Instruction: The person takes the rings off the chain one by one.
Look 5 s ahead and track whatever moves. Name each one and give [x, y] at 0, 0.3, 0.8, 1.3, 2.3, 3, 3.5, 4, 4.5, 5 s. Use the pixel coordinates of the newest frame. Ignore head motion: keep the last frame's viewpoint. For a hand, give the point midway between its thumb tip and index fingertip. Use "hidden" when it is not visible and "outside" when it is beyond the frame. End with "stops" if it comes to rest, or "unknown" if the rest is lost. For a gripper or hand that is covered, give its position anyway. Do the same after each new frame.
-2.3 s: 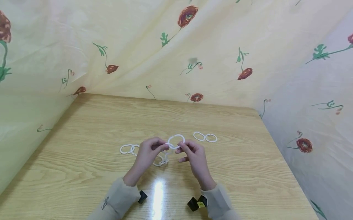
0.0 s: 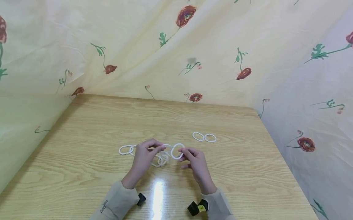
white plastic ring: [178, 152] [184, 147] [197, 142] [209, 138] [220, 137] [223, 140] [224, 140] [216, 141] stops
right hand: [187, 150] [193, 146] [206, 141] [218, 137] [230, 138] [232, 140] [232, 142] [224, 141] [226, 143] [224, 139]

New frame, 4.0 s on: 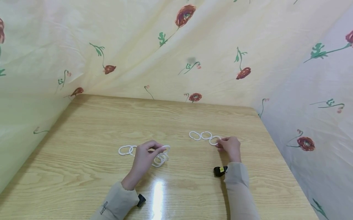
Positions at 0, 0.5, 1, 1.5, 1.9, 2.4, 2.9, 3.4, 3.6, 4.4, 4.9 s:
white plastic ring chain: [158, 160] [158, 160] [158, 160] [158, 160] [158, 160] [158, 160] [158, 161] [159, 162] [159, 162] [137, 152] [137, 152]
left hand: [171, 149] [171, 149] [171, 149] [171, 149] [171, 149] [171, 149] [173, 151] [175, 152] [176, 152] stops
right hand: [224, 141] [225, 143] [224, 139] [219, 134] [207, 136] [192, 142] [175, 150] [176, 151] [177, 151] [179, 148] [181, 146]

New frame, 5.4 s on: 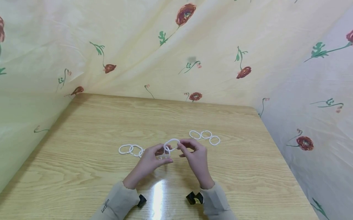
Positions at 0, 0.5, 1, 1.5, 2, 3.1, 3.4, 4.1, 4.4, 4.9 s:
white plastic ring chain: [138, 151] [138, 151] [157, 161] [158, 161] [158, 161] [157, 163] stops
white plastic ring: [172, 145] [173, 143] [177, 140] [179, 139] [178, 141] [172, 146] [171, 146] stops
white plastic ring: hidden [166, 150] [169, 149] [169, 148] [168, 149] [170, 153] [170, 154] [170, 156] stops
left hand: [178, 154] [176, 153] [173, 151] [170, 148] [170, 148] [171, 151] stops
right hand: [184, 143] [185, 142] [189, 140] [190, 140] [189, 140] [183, 146] [182, 147] stops

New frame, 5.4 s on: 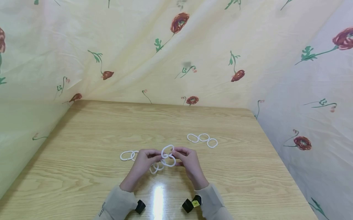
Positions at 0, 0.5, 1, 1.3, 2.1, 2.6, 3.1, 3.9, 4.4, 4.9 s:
white plastic ring: [168, 151] [168, 152] [169, 151] [169, 151] [183, 140] [193, 137] [198, 140] [199, 146] [201, 147] [203, 147]
right hand: [177, 151] [177, 151] [178, 150] [179, 150] [194, 141] [204, 138] [209, 140] [210, 145] [212, 146] [214, 146]

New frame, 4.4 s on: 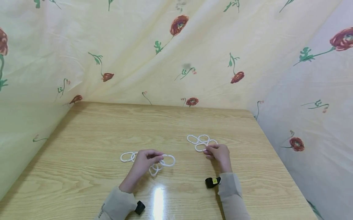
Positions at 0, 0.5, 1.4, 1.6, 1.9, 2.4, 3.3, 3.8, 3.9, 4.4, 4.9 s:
white plastic ring chain: [154, 168] [154, 168] [154, 168] [154, 168] [154, 168] [154, 168] [155, 167] [157, 167] [157, 166] [157, 166] [137, 158]
white plastic ring: [168, 160] [168, 160] [168, 160] [168, 160] [167, 159] [168, 158] [168, 157] [168, 156] [168, 156] [169, 154] [169, 153]
right hand: [212, 147] [214, 147] [214, 146] [214, 145] [211, 142] [187, 149] [178, 156] [178, 156] [178, 156] stops

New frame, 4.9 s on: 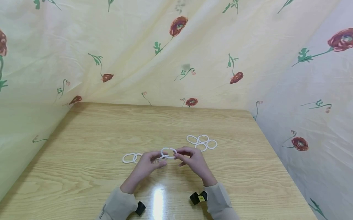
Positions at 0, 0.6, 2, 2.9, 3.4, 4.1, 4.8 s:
white plastic ring chain: [137, 158] [138, 159] [160, 163] [161, 165] [161, 166] stops
right hand: [180, 154] [184, 150] [184, 148] [180, 151] stops

